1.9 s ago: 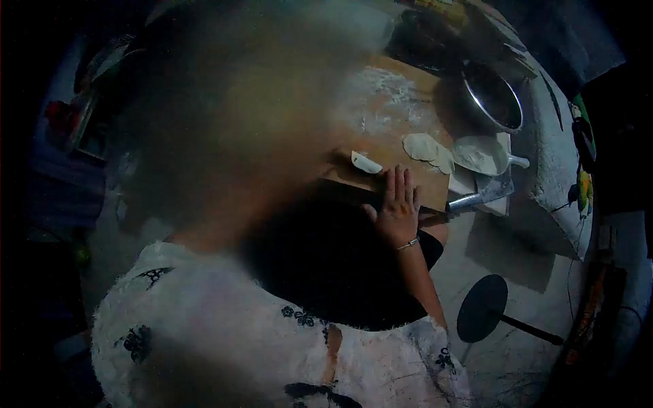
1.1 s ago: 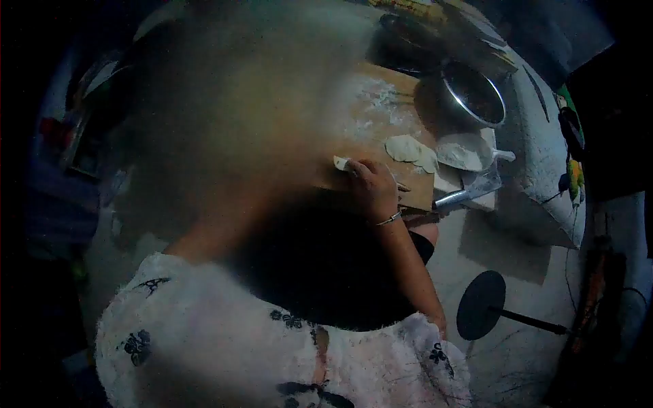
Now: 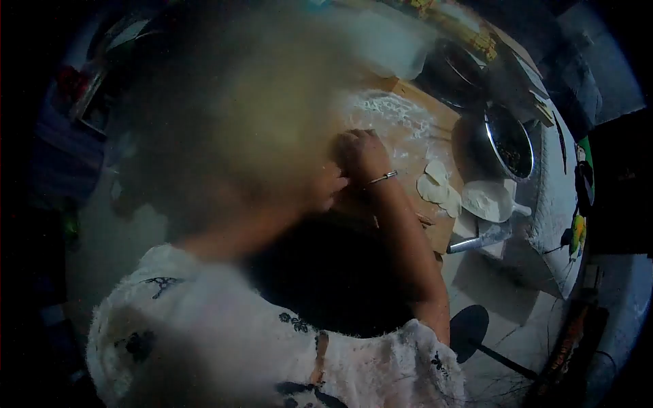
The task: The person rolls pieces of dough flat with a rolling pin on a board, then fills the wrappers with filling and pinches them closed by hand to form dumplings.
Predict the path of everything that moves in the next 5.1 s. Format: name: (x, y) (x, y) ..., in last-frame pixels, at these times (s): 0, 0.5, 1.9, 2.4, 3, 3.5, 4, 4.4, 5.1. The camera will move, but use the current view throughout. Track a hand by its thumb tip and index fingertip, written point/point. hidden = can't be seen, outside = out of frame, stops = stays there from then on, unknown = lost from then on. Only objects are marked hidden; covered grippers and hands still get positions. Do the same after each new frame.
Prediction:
wooden rolling pin: (369, 197) (368, 198) (383, 205) (388, 207) (387, 208) (387, 204) (388, 210) (390, 211) (387, 218)
round dough wrapper: (386, 193) (386, 193) (386, 193) (386, 193) (386, 193) (385, 196) (388, 200) (385, 194) (374, 178)
left hand: (329, 195)/(346, 182) (345, 195)/(357, 183) (348, 201)/(365, 169) (344, 201)/(362, 172) (341, 205)/(364, 179) (348, 188)/(364, 162) (374, 199)/(383, 185) (386, 189)/(382, 183) (372, 161)/(368, 156)
right hand: (342, 147)/(341, 137) (371, 171)/(371, 167) (377, 234)/(410, 202) (376, 241)/(409, 206) (375, 247)/(407, 211) (376, 239)/(408, 205) (380, 240)/(402, 212) (392, 236)/(400, 214) (404, 240)/(404, 228)

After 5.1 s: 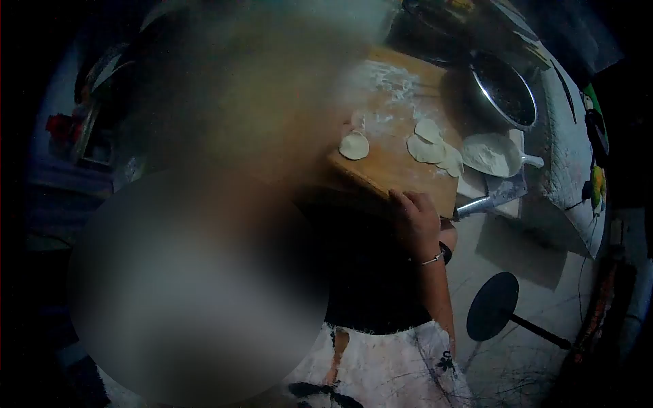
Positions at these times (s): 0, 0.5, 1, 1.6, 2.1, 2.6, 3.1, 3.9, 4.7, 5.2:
wooden rolling pin: (374, 186) (401, 189) (379, 187) (377, 157) (376, 148) (371, 169) (376, 176) (415, 86) (407, 53) (407, 53)
round dough wrapper: (354, 146) (355, 147) (362, 155) (353, 157) (361, 142) (360, 161) (353, 154) (342, 145) stops
left hand: (350, 129)/(346, 125) (340, 149)/(340, 141) (352, 159)/(358, 139) (338, 145)/(347, 115) (343, 138)/(346, 110) (358, 153)/(360, 137) (354, 155)/(356, 148) (342, 134)/(341, 132) (345, 135)/(345, 131) (344, 142)/(345, 136)
right hand: (398, 208)/(395, 193) (438, 228)/(438, 214) (400, 197)/(400, 176) (383, 173)/(407, 138) (377, 160)/(402, 127) (364, 199)/(382, 163) (386, 195)/(382, 170) (439, 122)/(441, 109) (509, 106)/(498, 103) (504, 116)/(498, 113)

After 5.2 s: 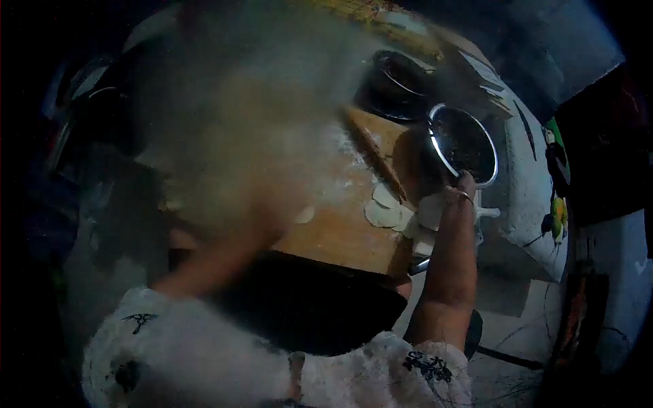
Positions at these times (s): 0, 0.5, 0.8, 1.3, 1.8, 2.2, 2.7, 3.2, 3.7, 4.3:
round dough wrapper: (303, 214) hidden hidden hidden (315, 152) (315, 153) (316, 154) (316, 153) (315, 150) (331, 155)
steel bowl of filling: (461, 146) (409, 161) (366, 172) (360, 177) stops
pair of black chopsticks: hidden (327, 220) (327, 220) (327, 220) (329, 215) (423, 187) (416, 168) (398, 161) (400, 168) (433, 178)
left hand: (303, 208)/(303, 203) (284, 182)/(282, 180) (266, 128)/(267, 125) (301, 124)/(302, 122) (306, 140)/(305, 137) (306, 142)/(306, 139) (303, 147)/(307, 141) (302, 146)/(308, 138) (303, 146)/(311, 139) (316, 152)/(330, 143)
right hand: (461, 169)/(455, 166) (427, 214)/(427, 222) (387, 228)/(391, 223) (408, 211)/(434, 199) (342, 224)/(331, 216) (406, 178)/(409, 185) (395, 160)/(397, 161) (378, 153)/(375, 161) (378, 158)/(372, 163) (425, 163)/(408, 167)

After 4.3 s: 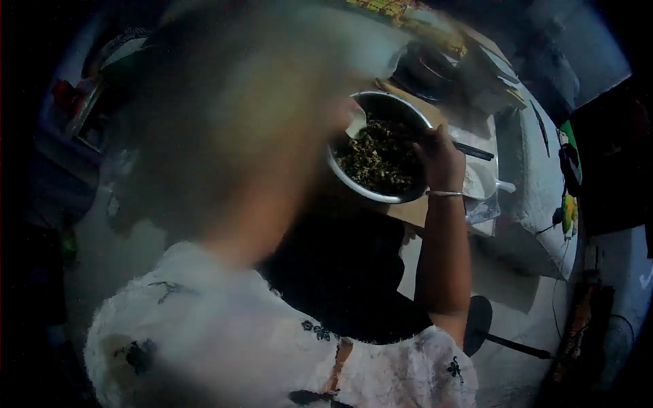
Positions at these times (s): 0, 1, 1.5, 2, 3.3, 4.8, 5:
round dough wrapper: (355, 121) (363, 128) (364, 128) (366, 128) (403, 157) stops
pair of black chopsticks: (452, 145) (417, 185) (418, 195) (387, 194) (366, 189) stops
left hand: (342, 117)/(355, 111) (354, 123)/(367, 110) (355, 127)/(376, 114) (351, 128)/(378, 119) (395, 149)/(409, 142) (404, 159)/(412, 150) (406, 150)/(413, 140)
right hand: (444, 126)/(429, 131) (392, 155)/(398, 149) (396, 162)/(397, 156) (394, 176)/(396, 171) (442, 157)/(405, 134) (422, 149)/(408, 135) (421, 150)/(410, 138)

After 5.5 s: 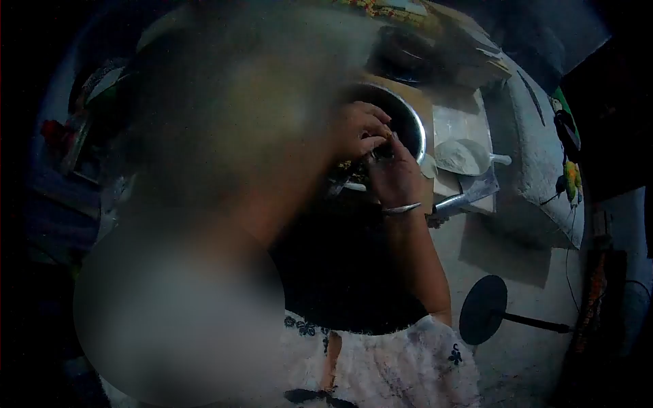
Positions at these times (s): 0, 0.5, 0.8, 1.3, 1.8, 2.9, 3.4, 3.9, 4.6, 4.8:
round dough wrapper: (383, 146) (382, 146) (385, 147) (390, 142) (390, 145) (388, 153) (389, 152) (380, 136) stops
right hand: (396, 133)/(382, 122) (397, 132)/(382, 124) (395, 134)/(387, 126) (390, 138)/(382, 126) (399, 136)/(385, 123) (402, 147)/(383, 124) (407, 139)/(389, 126) (408, 134)/(385, 123) (390, 143)/(394, 131) (392, 143)/(393, 132)

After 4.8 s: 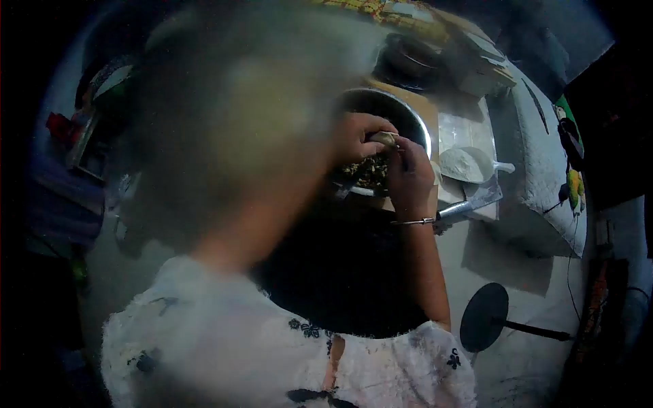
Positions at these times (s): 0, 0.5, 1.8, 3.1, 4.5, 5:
round dough wrapper: (385, 140) (387, 140) (389, 144) (393, 150) (406, 144) (403, 146)
left hand: (383, 150)/(394, 132) (391, 146)/(396, 134) (391, 148)/(399, 134) (397, 161)/(409, 132) (396, 151)/(401, 140) (404, 148)/(410, 139)
right hand: (397, 149)/(398, 138) (400, 151)/(402, 144) (404, 149)/(405, 149) (404, 152)/(405, 151) (418, 149)/(415, 142) (413, 147)/(410, 138)

